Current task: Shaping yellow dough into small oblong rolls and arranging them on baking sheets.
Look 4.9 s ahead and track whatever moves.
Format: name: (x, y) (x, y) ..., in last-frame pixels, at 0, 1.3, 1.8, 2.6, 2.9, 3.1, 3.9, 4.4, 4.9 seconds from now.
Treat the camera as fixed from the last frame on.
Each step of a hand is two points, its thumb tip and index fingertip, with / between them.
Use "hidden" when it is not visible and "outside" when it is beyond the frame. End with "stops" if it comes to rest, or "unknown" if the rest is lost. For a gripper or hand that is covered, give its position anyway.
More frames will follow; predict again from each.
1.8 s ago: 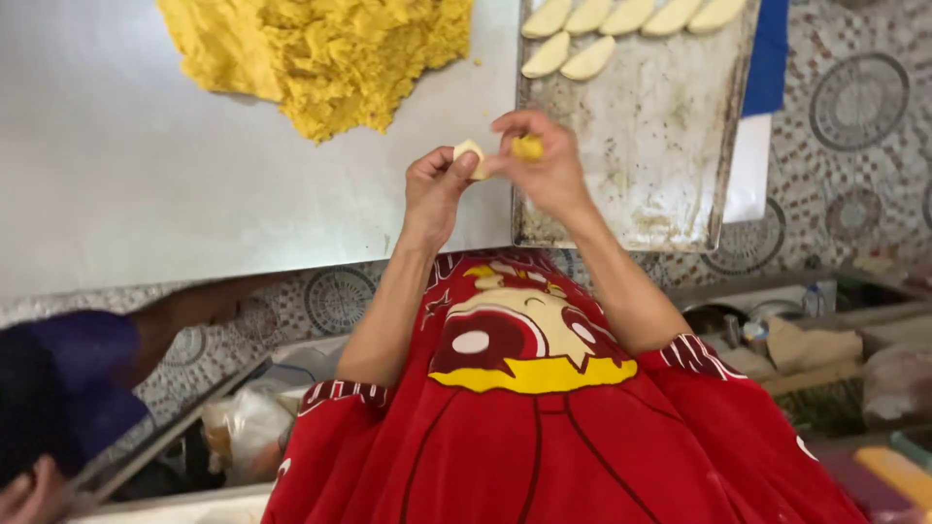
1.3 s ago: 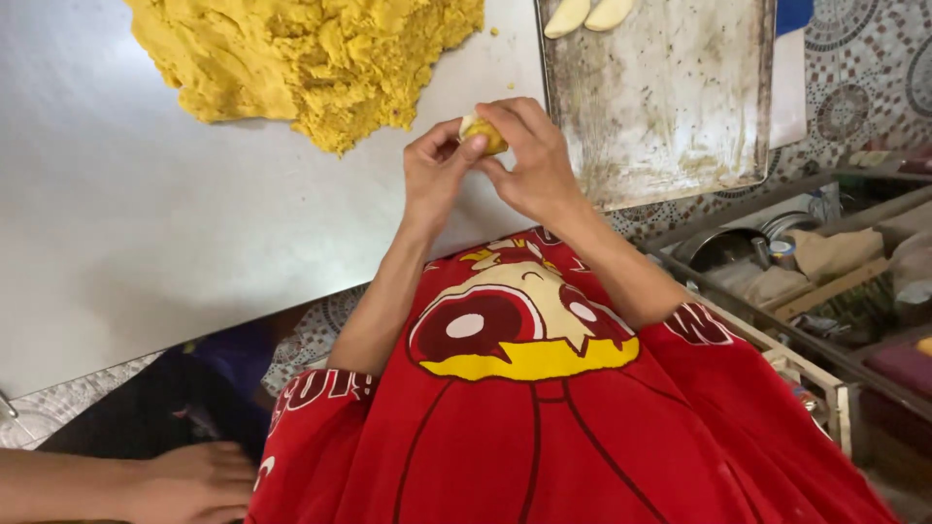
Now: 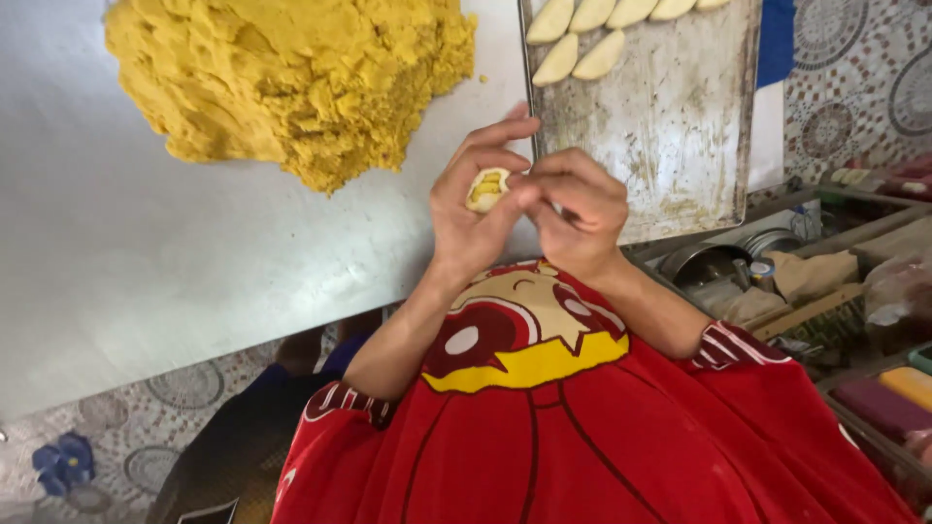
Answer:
large yellow dough mound: (291, 76) (291, 76) (291, 76) (291, 76) (288, 62) (313, 50) (320, 73) (334, 195) (349, 202)
pale dough piece: (489, 189) (482, 200) (501, 204) (594, 97) (632, 53) stops
left hand: (538, 189)/(532, 166) (494, 296)/(476, 244) (501, 178)/(501, 160) (587, 89)/(600, 14) (338, 41)/outside (212, 74)/(207, 47) outside (217, 228)/(229, 176) (130, 146)/(163, 132)
right hand: (508, 193)/(513, 185) (490, 196)/(489, 195) (513, 207)/(511, 197) (617, 60)/(625, 19) (393, 58)/outside outside outside (432, 203)/(436, 141) (385, 173)/(372, 148)

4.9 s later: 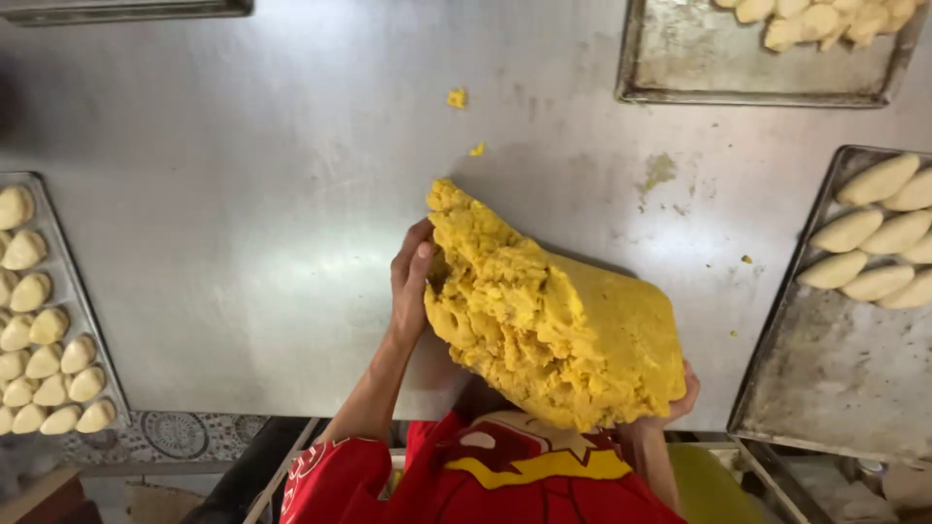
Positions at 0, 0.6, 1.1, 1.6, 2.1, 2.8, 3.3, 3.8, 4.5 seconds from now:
large yellow dough mound: (550, 317) (412, 138) (405, 126) (398, 146) stops
round yellow dough lump: hidden hidden hidden hidden hidden (501, 293) (458, 287) stops
yellow dough log: hidden hidden hidden (584, 253) (556, 292) (648, 304) (633, 237) (657, 290) (679, 145)
left hand: (426, 248)/(429, 219) (238, 163)/(217, 161) (502, 105)/(512, 83) (615, 263)/(618, 221) (590, 342)/(578, 305) (535, 304)/(511, 287) (512, 286)/(475, 260) (658, 319)/(652, 300) unknown
right hand: (684, 366)/(657, 321) (581, 95)/(558, 89) (520, 139)/(526, 92) (559, 330)/(622, 266) (546, 368)/(570, 302) (648, 364)/(689, 322) (614, 274)/(638, 240) (633, 330)/(637, 302) (705, 85)/(726, 72)

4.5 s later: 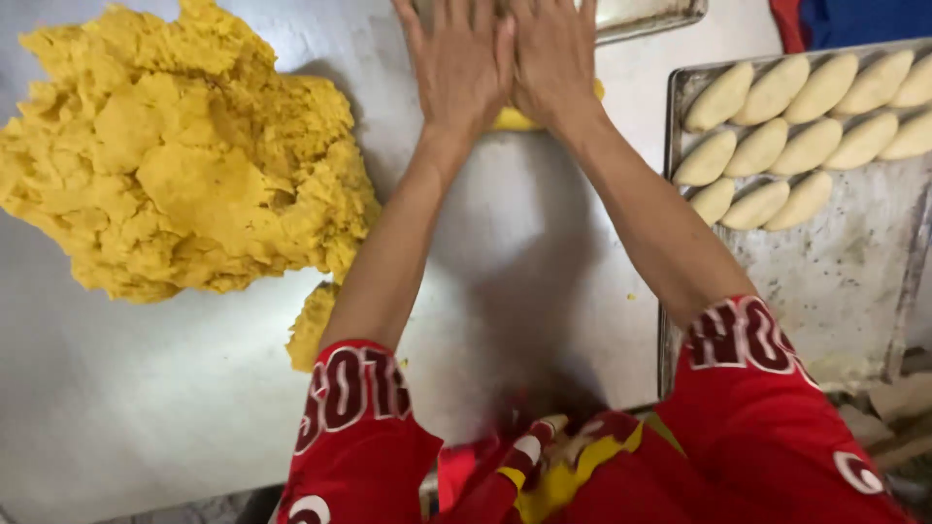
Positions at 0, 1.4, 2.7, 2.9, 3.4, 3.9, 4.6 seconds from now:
yellow dough log: (524, 114) (537, 245) (398, 354) stops
pale dough piece: hidden hidden hidden hidden outside (479, 60) (424, 333)
small yellow filling ball: hidden hidden hidden hidden (635, 245) (552, 285) (526, 336)
right hand: (496, 45)/(511, 25) (579, 251)/(615, 181) (447, 352)/(443, 334) (473, 324)/(468, 310) (604, 253)/(612, 244) (518, 293)/(515, 281) (506, 328)/(503, 317)

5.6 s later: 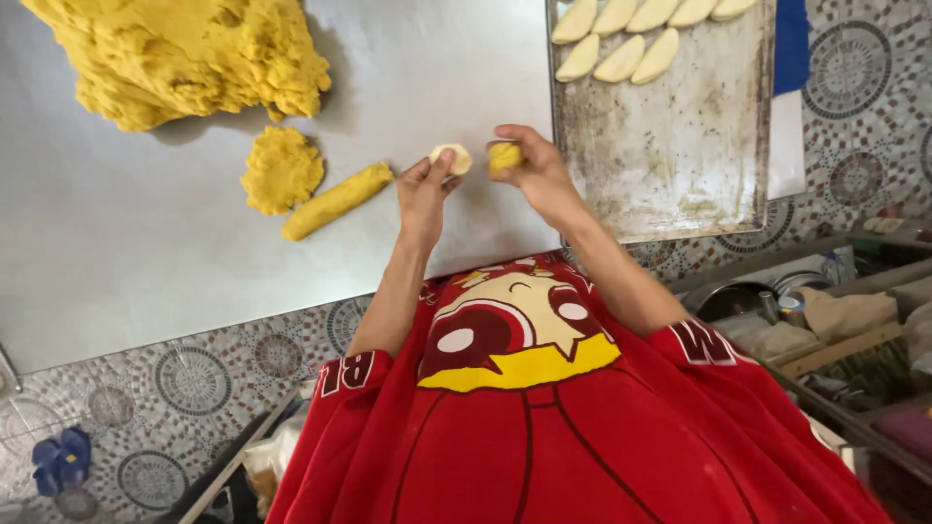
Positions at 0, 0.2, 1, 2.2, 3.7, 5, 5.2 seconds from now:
yellow dough log: (338, 201) (338, 201) (338, 201) (338, 201) (367, 194) (365, 172) (365, 172)
pale dough piece: (450, 159) (443, 146) (481, 132) hidden (576, 139) (692, 36) (692, 36)
small yellow filling ball: (504, 157) (454, 161) (489, 145) hidden hidden hidden hidden
small yellow filling ball: hidden hidden hidden hidden hidden (540, 80) (599, 86)
left hand: (448, 146)/(457, 152) (453, 163)/(455, 163) (460, 151)/(456, 118) (465, 229)/(396, 158) (402, 183)/(384, 160) (432, 91)/(409, 59) outside
right hand: (487, 174)/(493, 130) (438, 190)/(453, 132) (480, 157)/(484, 119) (428, 157)/(437, 89) (569, 150)/(579, 129) (543, 84)/(538, 69) (585, 70)/(599, 73)

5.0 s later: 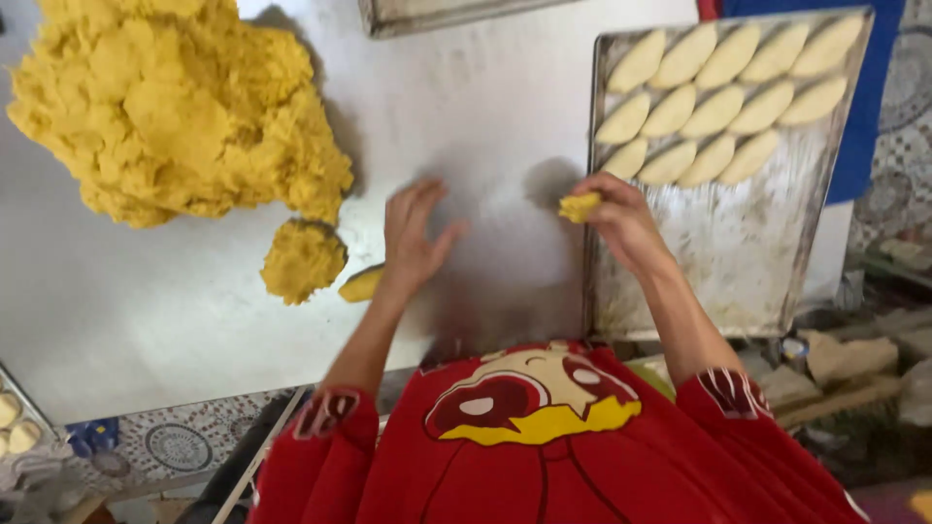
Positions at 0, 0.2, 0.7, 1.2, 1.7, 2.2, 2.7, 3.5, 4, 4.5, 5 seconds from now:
yellow dough log: (370, 281) (370, 281) (370, 281) (370, 281) (370, 281) (370, 281) (370, 281) (370, 281) (370, 281) (392, 270) (403, 282)
pale dough piece: hidden hidden outside (421, 288) (467, 399) (537, 467) (567, 471) (525, 346) (513, 308) (553, 309) (788, 145)
small yellow filling ball: (578, 207) (641, 219) (597, 181) (465, 289) (472, 383) (519, 428) hidden hidden hidden hidden hidden
left hand: (463, 222)/(440, 187) outside (411, 13)/(398, 20) (426, 273)/(433, 272) (466, 380)/(458, 364) (516, 464)/(500, 405) (561, 449)/(580, 414) (507, 376)/(445, 307) (550, 381)/(531, 325) (441, 269)/(428, 246) (448, 308)/(449, 277)
right hand: (581, 213)/(577, 192) (627, 199)/(643, 203) (552, 187)/(566, 160) (457, 310)/(461, 272) (467, 379)/(472, 352) (524, 411)/(534, 378) (553, 419)/(564, 399) (453, 292)/(457, 232) (515, 294)/(512, 281) (554, 304)/(563, 277) (772, 140)/(799, 125)

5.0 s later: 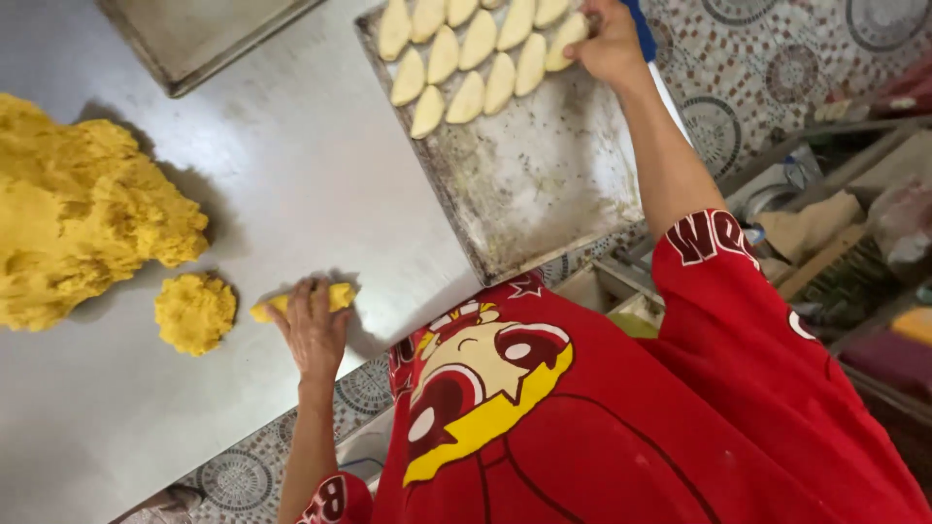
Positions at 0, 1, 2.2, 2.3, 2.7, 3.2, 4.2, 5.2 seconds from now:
yellow dough log: (303, 303) (293, 251) (262, 202) stops
pale dough piece: hidden hidden (185, 238) (197, 296) (199, 402) (281, 374) (317, 300) (321, 361)
small yellow filling ball: hidden (304, 224) (207, 222) (239, 268) (302, 260) (306, 370) (323, 312) (324, 360)
small pale dough scrap: hidden hidden hidden hidden (258, 218) (283, 209) stops
left hand: (345, 310)/(324, 277) (290, 252)/(274, 232) (188, 255)/(178, 246) (196, 316)/(193, 299) (218, 430)/(204, 418) (306, 378)/(283, 355) (311, 309)/(301, 296) (315, 398)/(333, 335)
right hand: (566, 46)/(575, 22) (306, 228)/(292, 212) (180, 268)/(150, 195) (214, 301)/(178, 255) (299, 278)/(270, 253) (277, 404)/(262, 373) (313, 323)/(312, 290) (344, 359)/(347, 322)

